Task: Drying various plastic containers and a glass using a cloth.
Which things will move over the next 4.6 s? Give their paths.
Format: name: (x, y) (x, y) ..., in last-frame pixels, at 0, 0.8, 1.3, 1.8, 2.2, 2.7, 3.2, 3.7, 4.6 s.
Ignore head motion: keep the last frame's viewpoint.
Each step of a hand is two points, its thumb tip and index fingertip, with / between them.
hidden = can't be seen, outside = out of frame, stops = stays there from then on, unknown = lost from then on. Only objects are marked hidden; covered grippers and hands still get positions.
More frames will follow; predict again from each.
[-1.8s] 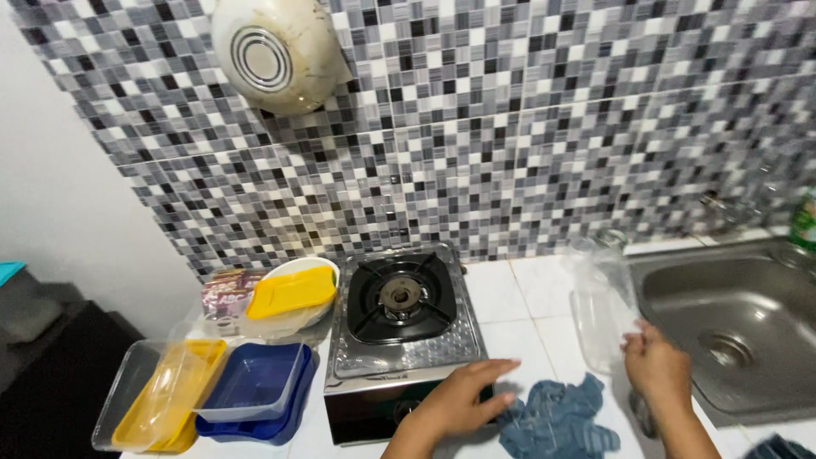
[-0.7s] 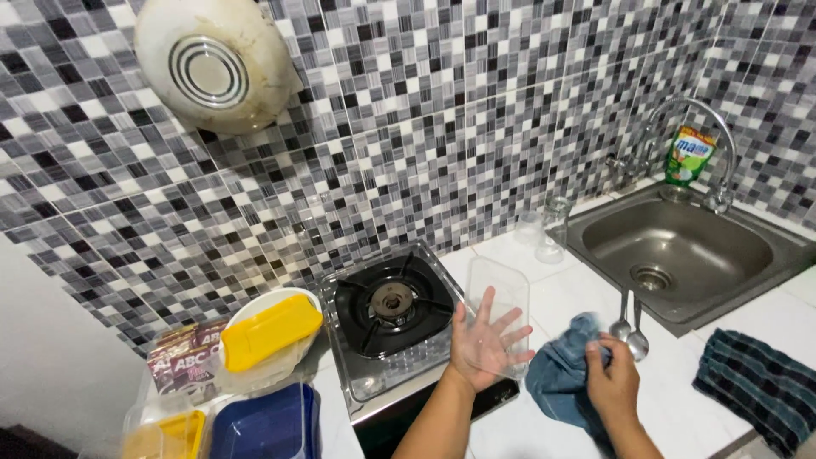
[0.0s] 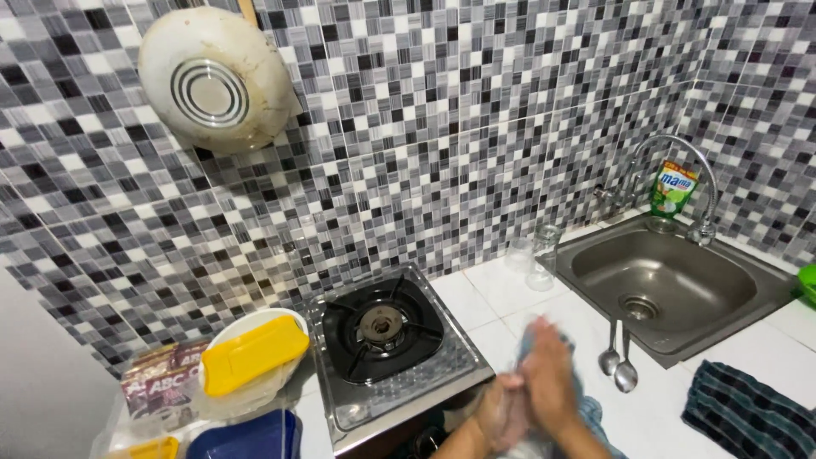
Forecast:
clear plastic lid: (523, 382) (487, 354) (514, 339) (524, 373) (542, 356) (495, 335) (526, 373) (488, 346) (505, 337)
blue cloth: (561, 380) (568, 401) (521, 377) (539, 350) (550, 373) (574, 381) (561, 368) (566, 389) (545, 384)
left hand: (512, 375)/(532, 342) (449, 334)/(476, 313) (479, 328)/(507, 309) (505, 370)/(532, 362) (517, 362)/(499, 325) (495, 368)/(481, 316) (511, 392)/(503, 349) (469, 375)/(469, 324) (491, 403)/(496, 334)
right hand: (533, 356)/(526, 337) (573, 415)/(588, 382) (526, 372)/(522, 348) (538, 351)/(543, 310) (567, 353)/(574, 334) (584, 368)/(609, 353) (557, 332)/(571, 306) (590, 372)/(587, 357) (506, 383)/(504, 350)

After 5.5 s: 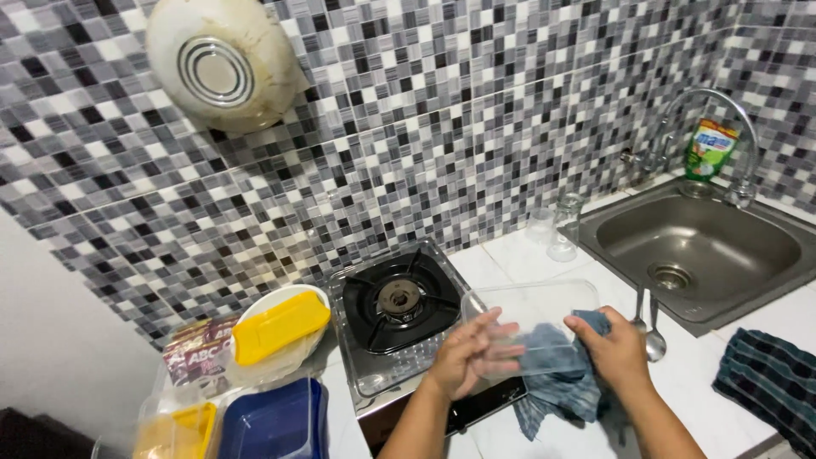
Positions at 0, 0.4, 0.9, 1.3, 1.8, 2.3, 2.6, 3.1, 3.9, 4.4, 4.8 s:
clear plastic lid: (532, 329) (518, 314) (524, 337) (520, 349) (523, 344) (511, 420) (442, 378) (289, 336) (312, 317) stops
blue cloth: (561, 376) (527, 366) (562, 357) (540, 376) (539, 383) (544, 406) (556, 384) (583, 373) (563, 375) stops
left hand: (485, 337)/(488, 302) (503, 363)/(473, 300) (502, 389)/(500, 320) (469, 345)/(458, 313) (502, 372)/(513, 346) (500, 430)/(505, 397) (403, 390)/(392, 343) (273, 338)/(250, 314) (476, 342)/(481, 326) (479, 307)/(482, 297) (504, 306)/(509, 294)
right hand: (573, 319)/(587, 322) (506, 359)/(501, 344) (540, 312)/(552, 280) (555, 339)/(561, 329) (505, 369)/(493, 330) (552, 349)/(555, 349) (559, 357)/(580, 336) (544, 401)/(565, 368) (563, 280)/(586, 257) (554, 217)/(598, 188) (572, 218)/(600, 200)

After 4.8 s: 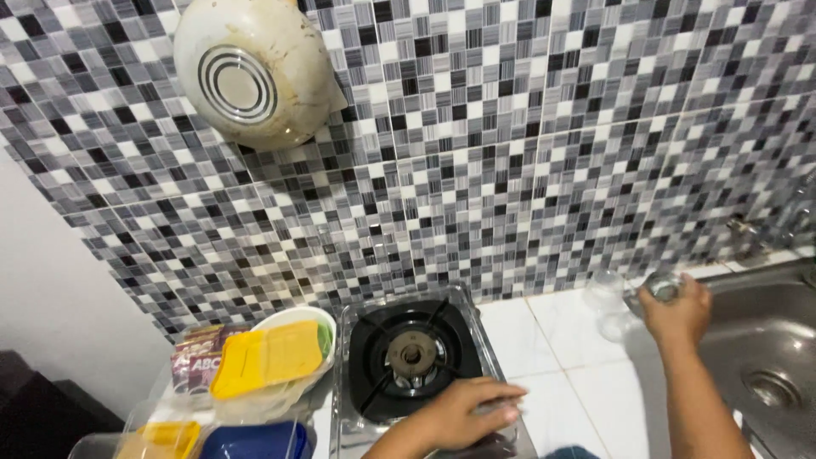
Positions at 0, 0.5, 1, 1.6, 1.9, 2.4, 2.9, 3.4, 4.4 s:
blue cloth: (571, 454) (571, 454) outside outside (613, 444) outside outside outside outside
tall drinking glass: (641, 306) (605, 389) (558, 457) (578, 447) outside outside outside outside outside
left hand: (512, 415)/(524, 396) (607, 409)/(598, 388) (528, 453)/(556, 428) (553, 447)/(570, 420) outside/(568, 418) (508, 442)/(537, 415) (506, 437)/(556, 434) outside/(571, 440) outside
right hand: (638, 297)/(682, 282) (669, 440)/(663, 440) outside outside/(586, 452) outside/(639, 424) outside outside (620, 445)/(623, 443) (619, 427)/(629, 416)

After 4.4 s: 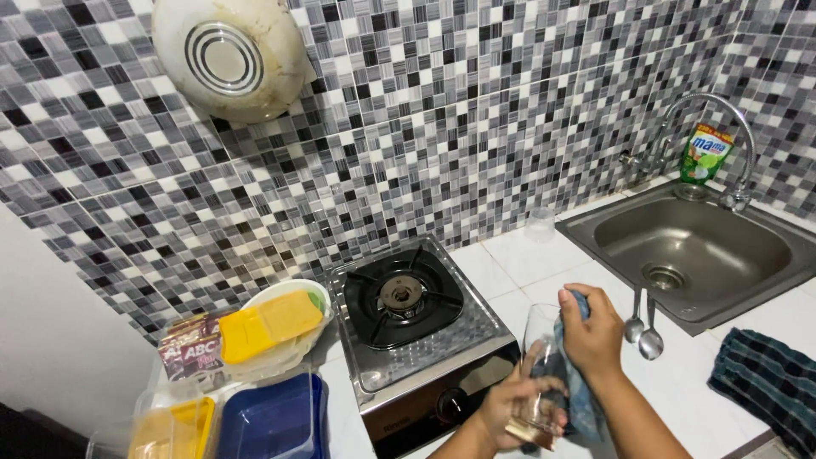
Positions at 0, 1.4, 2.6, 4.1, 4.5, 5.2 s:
blue cloth: (580, 376) (558, 381) (560, 349) (567, 379) (570, 360) (584, 366)
tall drinking glass: (541, 374) (497, 311) (534, 373) (531, 372) (536, 356) (541, 363)
left hand: (536, 393)/(537, 341) (507, 323)/(485, 289) (539, 382)/(530, 339) (534, 406)/(526, 325) (519, 390)/(522, 317) (502, 386)/(526, 325)
right hand: (560, 297)/(566, 291) (586, 358)/(588, 339) (546, 309)/(550, 322) (594, 384)/(589, 355) (605, 335)/(614, 306) (598, 354)/(608, 307)

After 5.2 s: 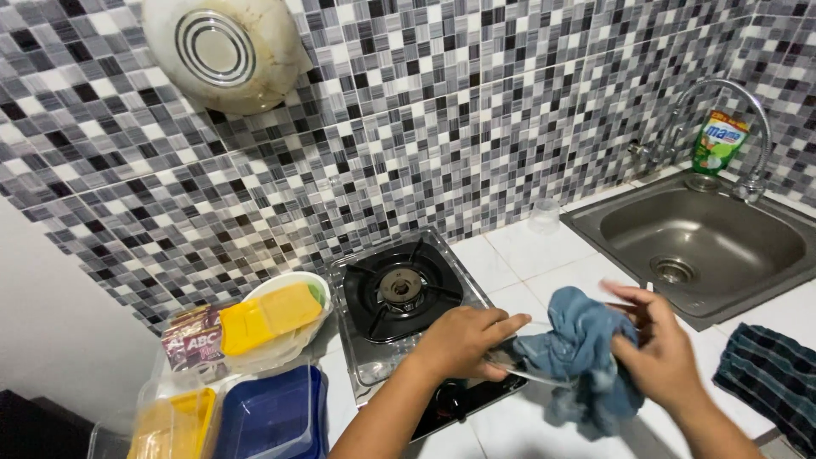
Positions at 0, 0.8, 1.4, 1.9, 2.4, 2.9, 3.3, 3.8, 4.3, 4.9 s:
blue cloth: (587, 357) (552, 356) (541, 346) (526, 334) (520, 339) (503, 340) (503, 324) (501, 316) (579, 322) (575, 369)
tall drinking glass: (542, 353) (518, 333) (528, 336) (501, 311) (493, 310) (485, 315) (493, 316) (497, 314) (445, 284) (466, 297)
left hand: (502, 376)/(527, 314) (499, 361)/(518, 298) (497, 347)/(542, 316) (468, 289)/(486, 270) (480, 298)/(479, 250) (482, 313)/(485, 280) (480, 291)/(488, 282) (470, 277)/(483, 278) (395, 274)/(410, 262) (431, 293)/(428, 278)
right hand: (603, 344)/(614, 296) (576, 394)/(577, 331) (527, 382)/(534, 332) (540, 359)/(526, 352) (518, 371)/(523, 354) (504, 382)/(503, 343) (518, 367)/(511, 325) (511, 357)/(510, 320) (627, 352)/(605, 334) (602, 429)/(598, 397)

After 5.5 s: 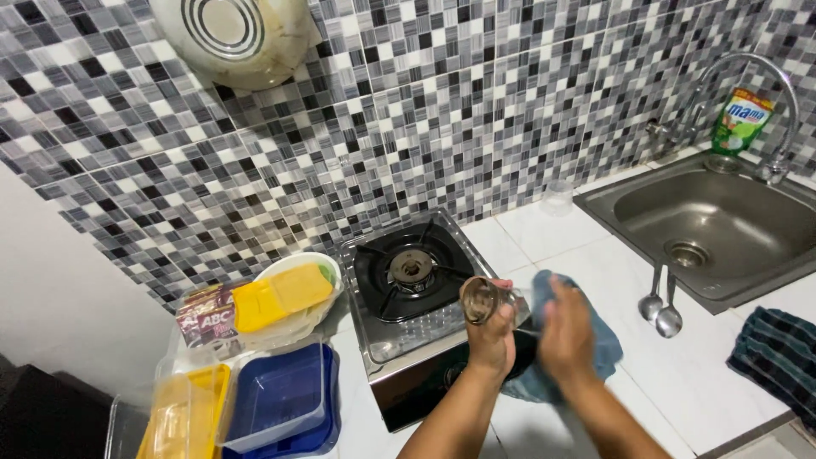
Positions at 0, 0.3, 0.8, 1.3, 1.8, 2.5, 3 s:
blue cloth: (574, 338) (559, 360) (558, 345) (575, 349) (576, 310) (560, 334) (555, 357)
tall drinking glass: (504, 310) (514, 317) (511, 309) (529, 330) (550, 319) (538, 307) (540, 295)
left hand: (510, 310)/(487, 281) (512, 320)/(495, 283) (486, 303)/(484, 271) (504, 361)/(493, 314) (521, 353)/(522, 346) (512, 347)/(514, 313) (507, 349)/(514, 321)
right hand: (544, 306)/(548, 282) (557, 312)/(554, 287) (563, 340)/(576, 280) (584, 317)/(581, 282) (618, 296)/(605, 283) (552, 318)/(562, 307) (524, 342)/(512, 307)

